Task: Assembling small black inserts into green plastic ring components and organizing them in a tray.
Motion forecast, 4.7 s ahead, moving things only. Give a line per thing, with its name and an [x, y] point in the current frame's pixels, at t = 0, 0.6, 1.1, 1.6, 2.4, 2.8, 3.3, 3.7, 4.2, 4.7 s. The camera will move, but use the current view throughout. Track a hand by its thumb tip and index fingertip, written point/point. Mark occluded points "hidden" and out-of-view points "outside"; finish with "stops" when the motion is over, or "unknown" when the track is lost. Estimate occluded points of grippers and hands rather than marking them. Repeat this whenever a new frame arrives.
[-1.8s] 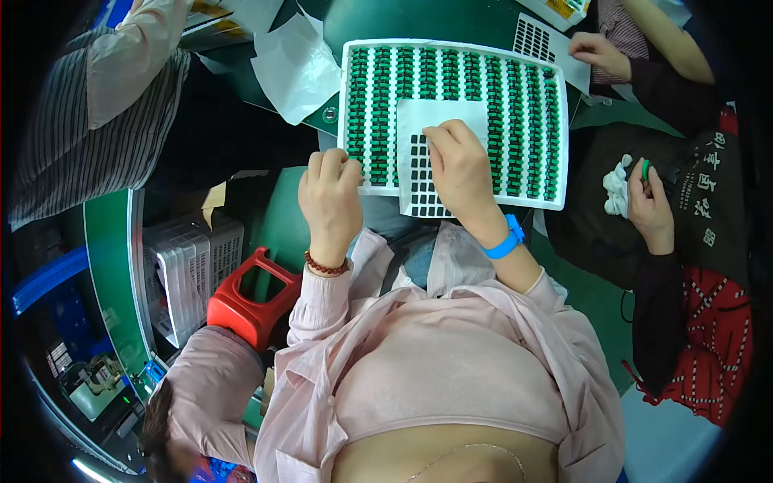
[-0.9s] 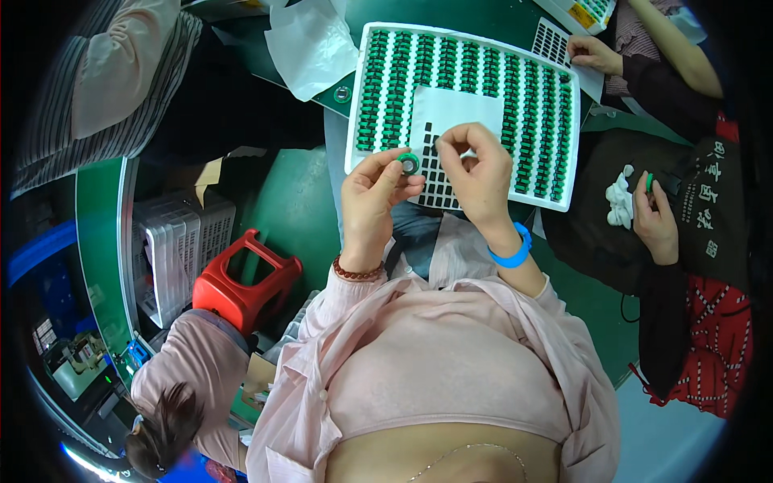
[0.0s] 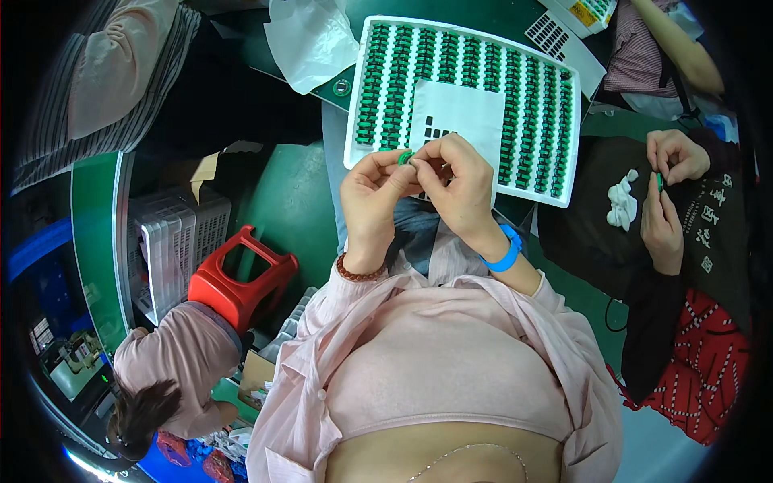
green plastic ring: [406, 158] [320, 117] [368, 154] hidden hidden hidden hidden hidden hidden hidden
green plastic ring: hidden hidden hidden hidden [367, 140] [373, 140] [403, 157] [403, 157] [401, 155] [403, 164]
left hand: [401, 161]/[407, 154] [320, 118]/[319, 108] [358, 155]/[367, 148] [359, 152]/[363, 146] [366, 142]/[364, 137] [371, 145]/[363, 144] [396, 159]/[397, 150] [397, 158]/[395, 150] [402, 163]/[397, 153] [405, 168]/[403, 160]
right hand: [421, 159]/[423, 157] [479, 162]/[472, 171] [464, 143]/[457, 136] [446, 131]/[441, 121] [431, 127]/[433, 122] [438, 123]/[443, 120] [410, 155]/[411, 154] [410, 153]/[411, 154] [411, 154]/[416, 151] [417, 166]/[415, 158]

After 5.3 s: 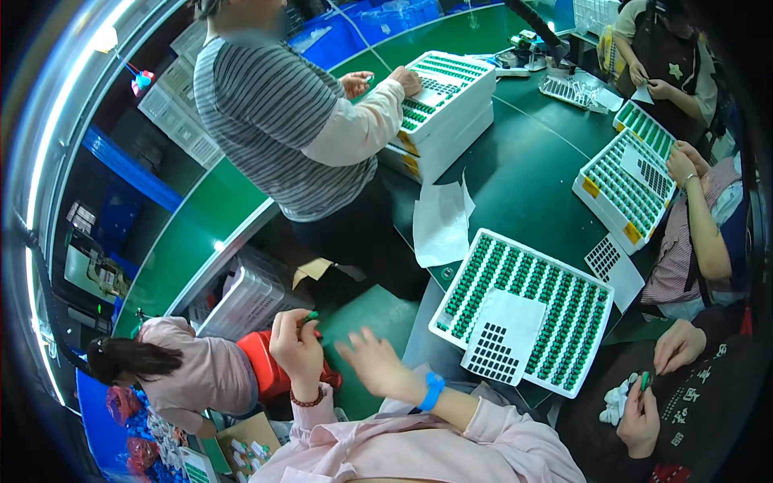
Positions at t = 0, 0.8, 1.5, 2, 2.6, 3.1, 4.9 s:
green plastic ring: [312, 316] [444, 316] [446, 319] hidden hidden hidden hidden
green plastic ring: hidden hidden hidden [450, 312] [466, 324] [473, 331] [450, 313]
left hand: [305, 321]/[307, 315] [440, 313]/[447, 309] [445, 316]/[447, 316] [450, 310]/[450, 306] [459, 322]/[457, 321] [465, 328]/[469, 325] [446, 312]/[450, 311]
right hand: [363, 365]/[343, 340] [507, 355]/[502, 346] [502, 330]/[499, 324] [489, 329]/[488, 325] [494, 323]/[495, 323] [480, 334]/[481, 330] [486, 333]/[485, 326]

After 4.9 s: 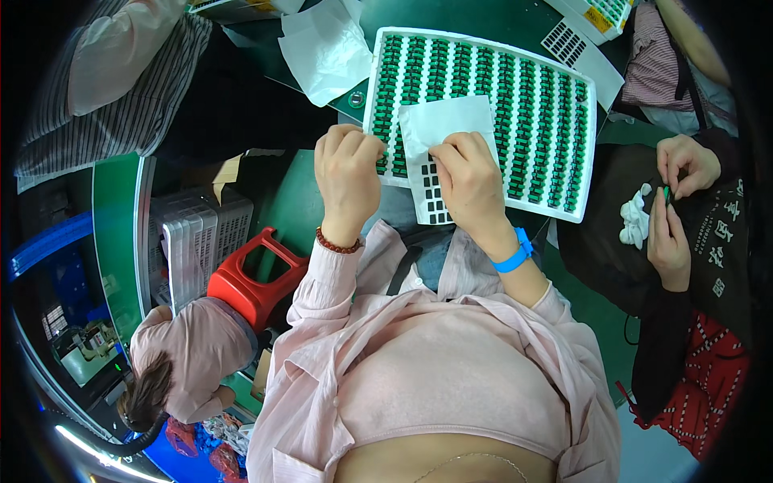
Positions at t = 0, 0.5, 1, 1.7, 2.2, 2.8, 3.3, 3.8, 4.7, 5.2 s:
green plastic ring: hidden [382, 135] [409, 160] [419, 167] [420, 174] [387, 144] [383, 142] hidden hidden hidden
green plastic ring: hidden hidden hidden hidden hidden hidden hidden [382, 130] [429, 160] [431, 164]
left hand: [376, 152]/[380, 149] [375, 137]/[379, 132] [399, 162]/[400, 144] [414, 171]/[415, 156] [414, 181]/[412, 165] [375, 148]/[387, 139] [373, 143]/[384, 136] [379, 129]/[378, 127] [416, 160]/[414, 160] [422, 169]/[418, 169]

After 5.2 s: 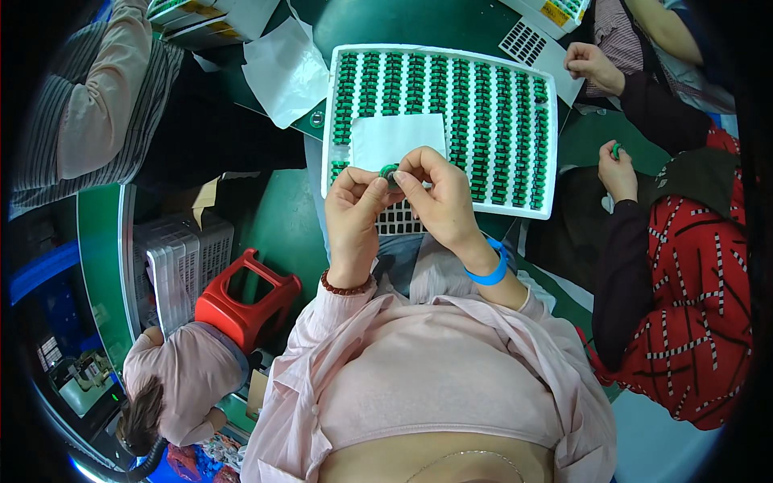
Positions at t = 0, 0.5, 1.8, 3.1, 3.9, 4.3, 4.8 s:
green plastic ring: hidden hidden [341, 141] [381, 185] [353, 176] [339, 150] hidden
left hand: [381, 179]/[378, 179] [381, 193]/[368, 188] [336, 147]/[337, 138] [371, 184]/[378, 176] [357, 183]/[354, 172] [331, 151]/[337, 146] [331, 149]/[335, 144]
right hand: [398, 171]/[402, 173] [395, 179]/[400, 173] [399, 178]/[395, 171] [388, 185]/[388, 180] [397, 176]/[406, 159] [406, 173]/[407, 150] [405, 173]/[402, 154]

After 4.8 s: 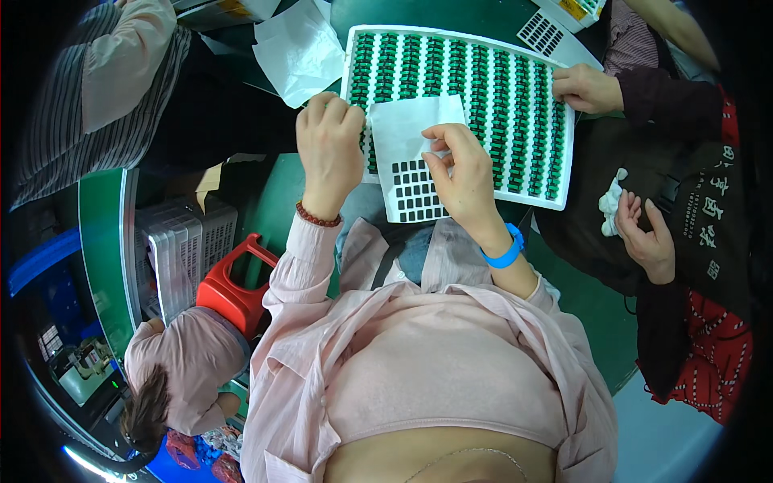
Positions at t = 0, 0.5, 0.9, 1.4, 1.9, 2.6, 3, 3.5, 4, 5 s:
white sheet of black adhesive pads: [419, 158] [419, 158] [419, 158] [419, 158] [435, 158] [422, 151] [418, 150] [415, 141] [433, 173] hidden
left hand: [353, 125]/[357, 119] [331, 124]/[323, 82] [386, 118]/[380, 86] [344, 139]/[338, 116] [296, 157]/[291, 143] [355, 117]/[357, 109] [348, 116]/[349, 108] [349, 124]/[347, 114] [340, 121]/[342, 114] [387, 237]/[414, 221]
right hand: [429, 152]/[428, 132] [433, 149]/[428, 133] [435, 149]/[428, 137] [440, 150]/[434, 139] [442, 162]/[441, 156] [430, 170]/[431, 161] [418, 159]/[421, 155] [420, 159]/[422, 154] [435, 236]/[432, 215] [580, 210]/[589, 203]

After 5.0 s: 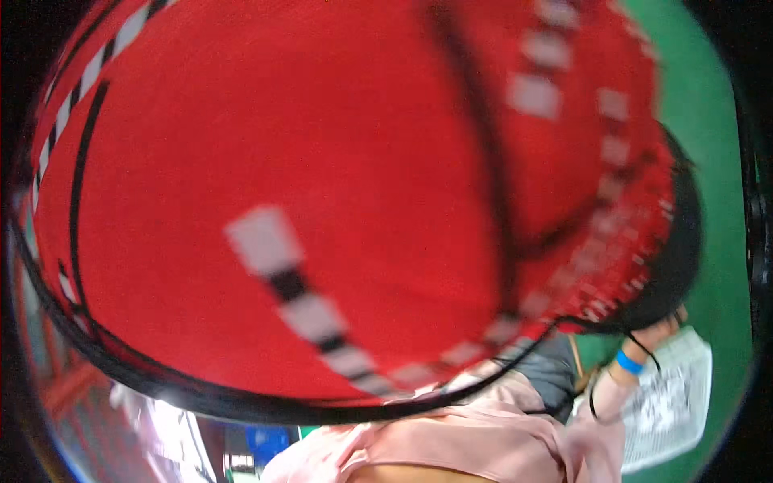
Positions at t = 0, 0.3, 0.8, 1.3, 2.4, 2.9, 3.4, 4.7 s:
left hand: [373, 364]/[370, 352] [442, 352]/[449, 336] [561, 320]/[571, 304] [493, 321]/[505, 292] [372, 350]/[384, 327] [396, 318]/[395, 314] [402, 318]/[400, 317] [393, 298]/[389, 297]
right hand: [613, 262]/[603, 250] [561, 270]/[555, 261] [634, 336]/[643, 328] [713, 332]/[699, 302] [689, 360]/[684, 321] [494, 391]/[488, 386] [455, 388]/[417, 409] [424, 278]/[413, 268]

